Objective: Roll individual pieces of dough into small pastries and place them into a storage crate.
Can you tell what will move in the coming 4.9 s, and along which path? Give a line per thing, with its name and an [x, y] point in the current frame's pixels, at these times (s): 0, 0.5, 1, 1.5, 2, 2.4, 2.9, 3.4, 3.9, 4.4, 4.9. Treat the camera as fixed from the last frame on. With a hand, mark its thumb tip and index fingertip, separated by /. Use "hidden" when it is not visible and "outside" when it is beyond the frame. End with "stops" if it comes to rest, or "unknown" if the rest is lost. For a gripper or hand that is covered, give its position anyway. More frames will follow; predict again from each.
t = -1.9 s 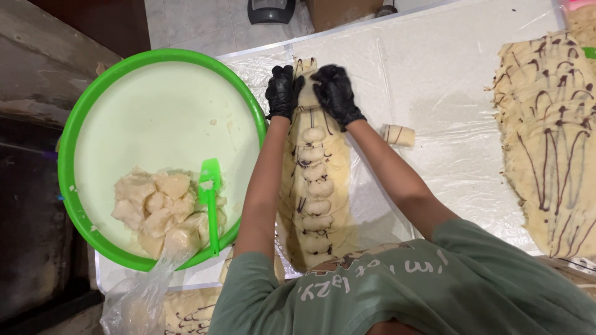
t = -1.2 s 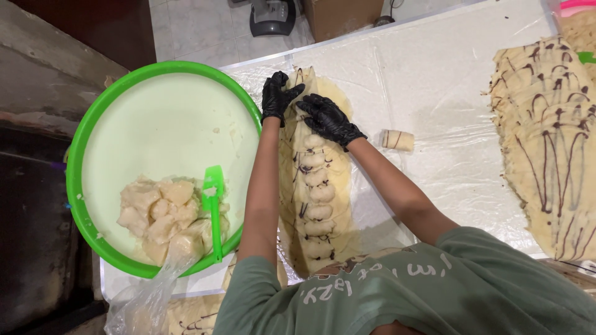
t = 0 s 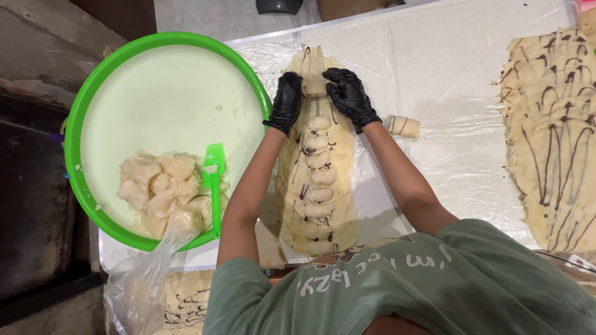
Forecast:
chocolate-striped filled dough piece: [314, 85] [315, 77] [311, 85] [310, 82] [309, 82] [308, 79] [308, 84] [311, 85] [313, 89] [310, 65] [311, 61]
left hand: [303, 88]/[301, 73] [320, 95]/[325, 80] [307, 79]/[298, 66] [301, 72]/[293, 65] [300, 73]/[291, 63] [300, 73]/[294, 65] [302, 74]/[295, 65] [295, 72]/[290, 61] [308, 95]/[312, 73] [300, 66]/[289, 60] [305, 72]/[303, 48]
right hand: [326, 86]/[321, 71] [330, 77]/[325, 68] [313, 98]/[308, 82] [317, 81]/[315, 73] [309, 85]/[308, 76] [303, 78]/[302, 74] [305, 81]/[304, 76] [316, 84]/[312, 74] [319, 92]/[315, 75] [316, 64]/[318, 49] [312, 69]/[310, 52]

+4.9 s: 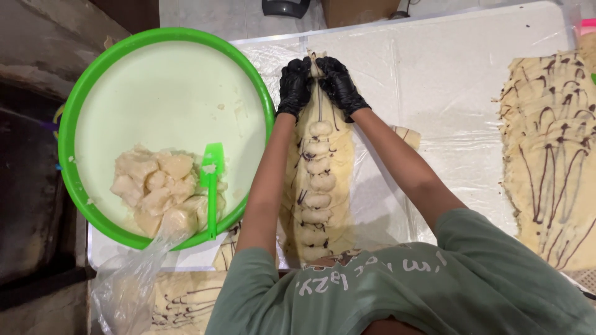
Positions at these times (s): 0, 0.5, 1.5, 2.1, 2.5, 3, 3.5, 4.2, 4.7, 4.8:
small chocolate-striped rolled pastry: [407, 138] [409, 138] [412, 140] [501, 220] [491, 238] [471, 252] [464, 246] [466, 242] [467, 248] [466, 249]
chocolate-striped filled dough piece: [316, 68] [319, 50] [383, 110] [444, 228] [447, 244] [443, 253] [445, 243] stops
left hand: [309, 78]/[309, 54] [314, 42]/[307, 29] [391, 113]/[387, 103] [444, 241]/[459, 220] [448, 251]/[455, 229] [438, 252]/[448, 223] [437, 238]/[436, 208] [438, 255]/[448, 227] [442, 248]/[442, 215] [443, 243]/[442, 211]
right hand: [316, 76]/[316, 58] [326, 43]/[330, 26] [400, 143]/[412, 120] [500, 211]/[507, 198] [472, 233]/[489, 221] [462, 246]/[469, 228] [458, 238]/[466, 226] [449, 233]/[458, 215] [453, 238]/[461, 218] [455, 238]/[461, 219]

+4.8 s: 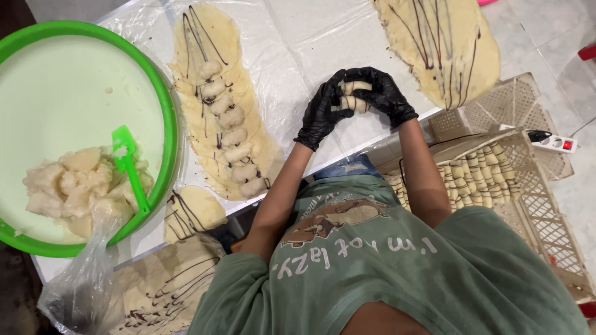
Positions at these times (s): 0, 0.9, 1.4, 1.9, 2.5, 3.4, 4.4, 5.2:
small chocolate-striped rolled pastry: [357, 88] [357, 95] [352, 101] [385, 111] [472, 234] hidden [456, 223] [434, 221]
chocolate-striped filled dough piece: [353, 103] [357, 107] [354, 112] [378, 110] [466, 234] hidden hidden hidden
left hand: [347, 101]/[337, 75] [357, 117]/[354, 82] [351, 126]/[346, 88] [365, 130]/[371, 86] [377, 142]/[394, 105] [371, 129]/[379, 97] [374, 120]/[380, 96] [376, 121]/[380, 97]
right hand: [353, 89]/[349, 69] [358, 109]/[348, 82] [348, 115]/[349, 87] [377, 129]/[381, 96] [460, 233]/[481, 229] [445, 211]/[458, 215] [442, 217]/[459, 215] [423, 220]/[442, 214]

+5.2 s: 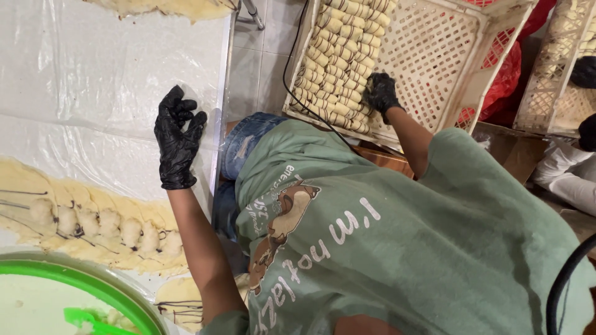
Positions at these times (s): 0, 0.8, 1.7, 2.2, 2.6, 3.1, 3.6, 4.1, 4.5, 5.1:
small chocolate-striped rolled pastry: [371, 84] [379, 71] hidden hidden hidden hidden hidden hidden hidden hidden
chocolate-striped filled dough piece: [42, 212] [42, 212] [42, 212] [42, 212] [42, 212] [42, 212] [42, 212] [42, 206] [31, 203] [38, 213]
left hand: [207, 107]/[182, 86] [208, 111]/[185, 89] [208, 106]/[184, 82] [207, 108]/[188, 86] [131, 187]/[122, 171] [24, 263]/outside [77, 214]/[55, 212] [59, 211]/[57, 216] [45, 211]/[27, 208] [51, 210]/[11, 218]
right hand: [362, 93]/[371, 71] [380, 67]/[381, 59] [365, 83]/[375, 71] [379, 65]/[391, 56] [318, 3]/outside [133, 57]/[109, 37] [50, 202]/[36, 202] [10, 187]/[22, 178] [16, 199]/[9, 200] [47, 217]/[16, 216]

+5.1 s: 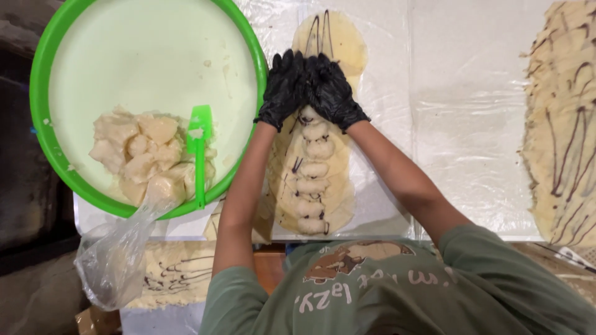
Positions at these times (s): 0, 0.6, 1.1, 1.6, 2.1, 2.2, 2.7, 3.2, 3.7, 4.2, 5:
chocolate-striped filled dough piece: [307, 73] [323, 63] [334, 59] [339, 66] [335, 59] [327, 57] [327, 56] [325, 56] [336, 69] [323, 49] [328, 50]
left hand: [304, 77]/[298, 49] [313, 86]/[303, 56] [295, 77]/[295, 66] [298, 61]/[310, 51] [325, 81]/[330, 70] [328, 82]/[331, 70] [333, 81]/[336, 68] [331, 72]/[331, 57] [319, 49]/[319, 46] [317, 28]/[314, 22] [318, 35]/[310, 27]
right hand: [307, 81]/[308, 59] [316, 84]/[331, 50] [357, 67]/[356, 52] [355, 73]/[354, 62] [345, 48]/[350, 56] [332, 40]/[344, 55] [327, 42]/[336, 46] [324, 46]/[333, 48] [361, 77]/[357, 62] [332, 48]/[335, 31] [324, 73]/[320, 54]

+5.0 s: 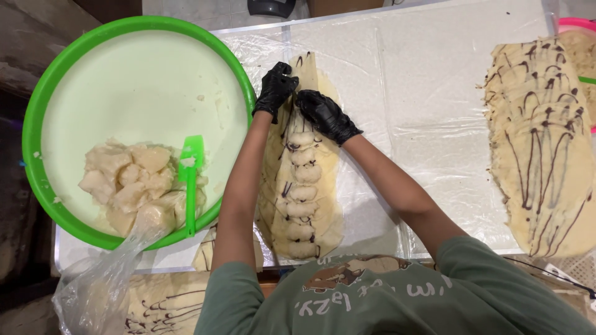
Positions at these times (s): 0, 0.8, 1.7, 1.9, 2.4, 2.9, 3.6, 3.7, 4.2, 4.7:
chocolate-striped filled dough piece: [304, 87] [300, 89] [300, 92] [299, 95] [300, 90] [300, 91] [301, 92] [300, 84] [300, 79] [300, 62]
left hand: [297, 76]/[289, 69] [297, 71]/[289, 65] [287, 56]/[286, 61] [302, 65]/[291, 69] [300, 76]/[292, 67] [298, 78]/[290, 71] [294, 98]/[295, 83] [294, 97]/[291, 80] [298, 87]/[294, 64] [297, 58]/[285, 44]
right hand: [303, 107]/[298, 91] [293, 105]/[302, 80] [305, 90]/[307, 83] [304, 92]/[306, 85] [302, 100]/[296, 96] [300, 104]/[299, 95] [298, 99]/[294, 77] [298, 88]/[297, 71] [305, 87]/[303, 68] [304, 58]/[302, 41]

